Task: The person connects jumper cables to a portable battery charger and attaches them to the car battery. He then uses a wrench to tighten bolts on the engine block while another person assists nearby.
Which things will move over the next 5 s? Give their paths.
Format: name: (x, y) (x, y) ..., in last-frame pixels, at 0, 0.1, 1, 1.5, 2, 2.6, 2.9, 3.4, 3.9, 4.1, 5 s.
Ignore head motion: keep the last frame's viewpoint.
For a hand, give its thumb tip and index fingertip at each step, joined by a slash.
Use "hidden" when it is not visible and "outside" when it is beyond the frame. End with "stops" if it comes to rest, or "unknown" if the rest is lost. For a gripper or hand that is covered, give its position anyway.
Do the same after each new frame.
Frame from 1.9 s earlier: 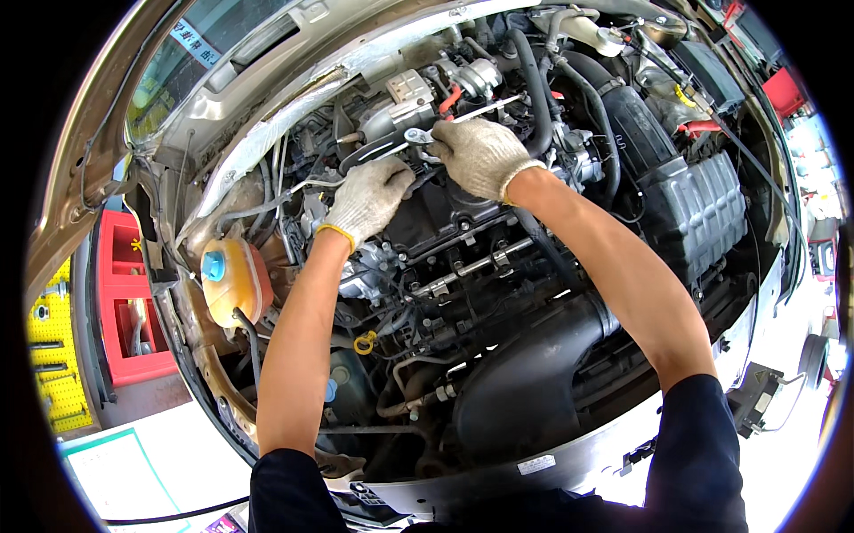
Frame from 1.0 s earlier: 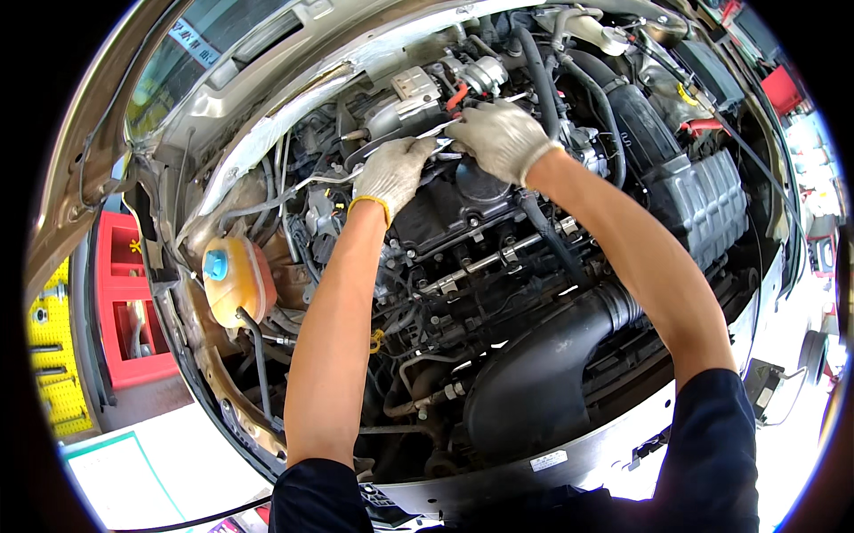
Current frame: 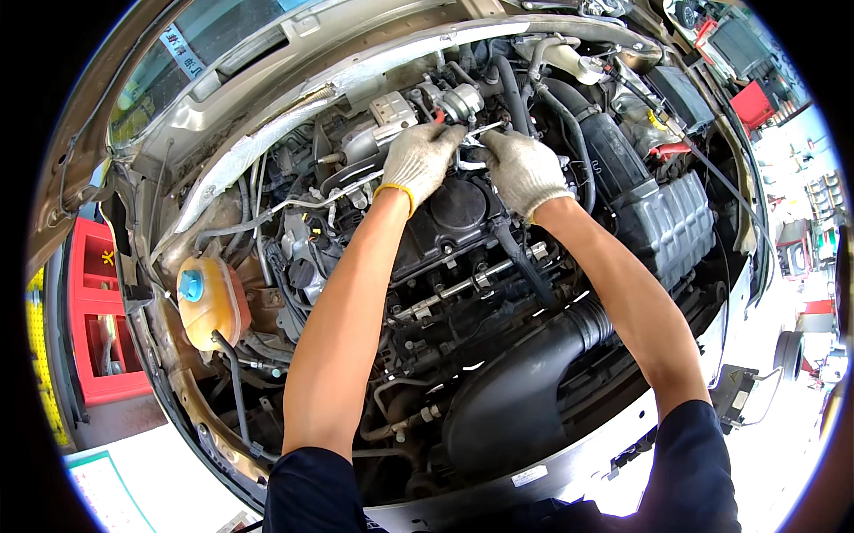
small chrome ratchet wrench with socket: (478, 139) (484, 140) (476, 140) hidden hidden (467, 139) (502, 135) (621, 230) (658, 291) (661, 299) (665, 311)
left hand: (464, 130)/(456, 140) (467, 133)/(458, 142) (457, 136)/(457, 137) (466, 147)/(465, 149) (457, 160)/(440, 170) (450, 171)/(439, 178) (436, 184)/(422, 194) (444, 170)/(437, 161) (448, 165)/(433, 174) (444, 170)/(419, 179) (403, 181)/(393, 180)
right hand: (487, 154)/(488, 144) (489, 156)/(491, 146) (497, 153)/(484, 140) (496, 186)/(498, 174) (493, 172)/(484, 147) (498, 154)/(483, 138) (527, 159)/(515, 134) (635, 257)/(630, 223) (665, 316)/(666, 285) (666, 323)/(667, 293) (673, 332)/(675, 306)

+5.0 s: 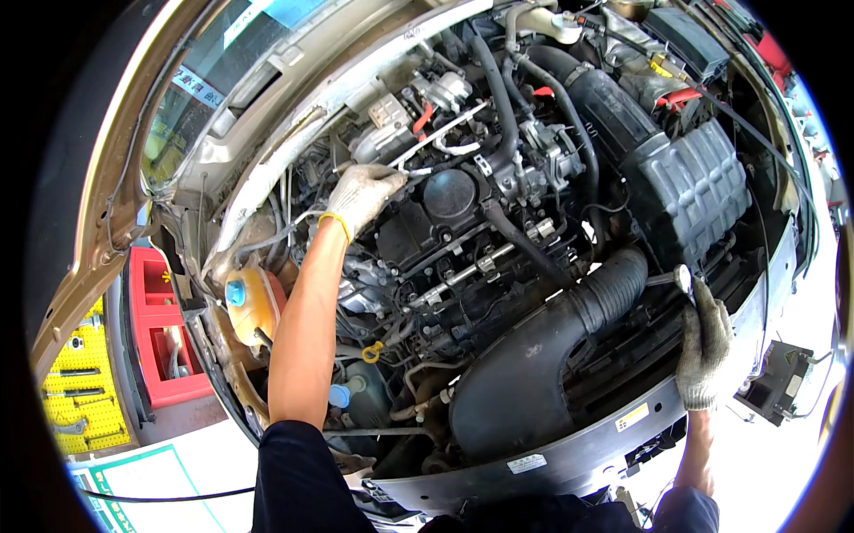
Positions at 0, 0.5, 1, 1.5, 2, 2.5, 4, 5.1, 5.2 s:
small chrome ratchet wrench with socket: (687, 286) (687, 280) (682, 282) (681, 283) (676, 283) (675, 288) (669, 291) (686, 299) (669, 370)
left hand: (404, 177)/(399, 177) (409, 182)/(406, 176) (366, 214)/(367, 203) (367, 207)/(364, 202) (399, 174)/(397, 168) (481, 131)/(479, 134) (482, 128)/(462, 131) (488, 278)/(478, 243) (547, 421)/(541, 366)
right hand: (698, 311)/(699, 280) (698, 307)/(699, 275) (695, 308)/(696, 279) (694, 309)/(695, 278) (691, 310)/(695, 281) (686, 312)/(692, 282) (685, 313)/(689, 284) (678, 328)/(683, 305) (659, 395)/(663, 373)

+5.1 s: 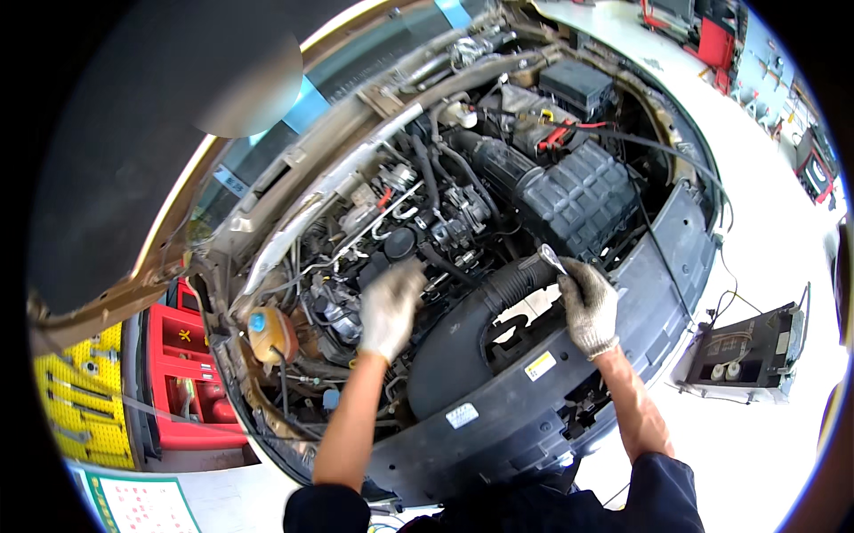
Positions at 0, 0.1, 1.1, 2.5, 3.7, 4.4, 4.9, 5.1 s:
small chrome ratchet wrench with socket: (555, 263) (548, 311) outside outside stops
left hand: (415, 281)/(411, 265) (454, 352)/(443, 317) outside outside outside outside outside outside
right hand: (560, 287)/(559, 270) (553, 335)/(551, 318) outside unknown

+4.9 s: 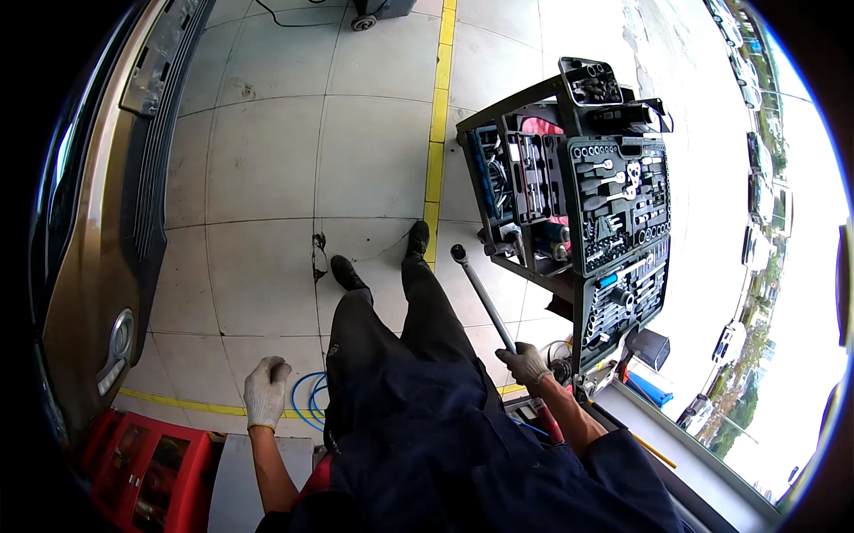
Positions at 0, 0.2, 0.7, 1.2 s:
long torque wrench with red handle: (503, 333) (509, 317) (499, 222) (523, 191)
left hand: (283, 366)/(278, 361) (268, 364)/(260, 358) (308, 385)/(307, 387) (307, 383)/(313, 389)
right hand: (497, 349)/(508, 358) (495, 327)/(499, 333) (489, 221)/(489, 231) (518, 203)/(525, 208)

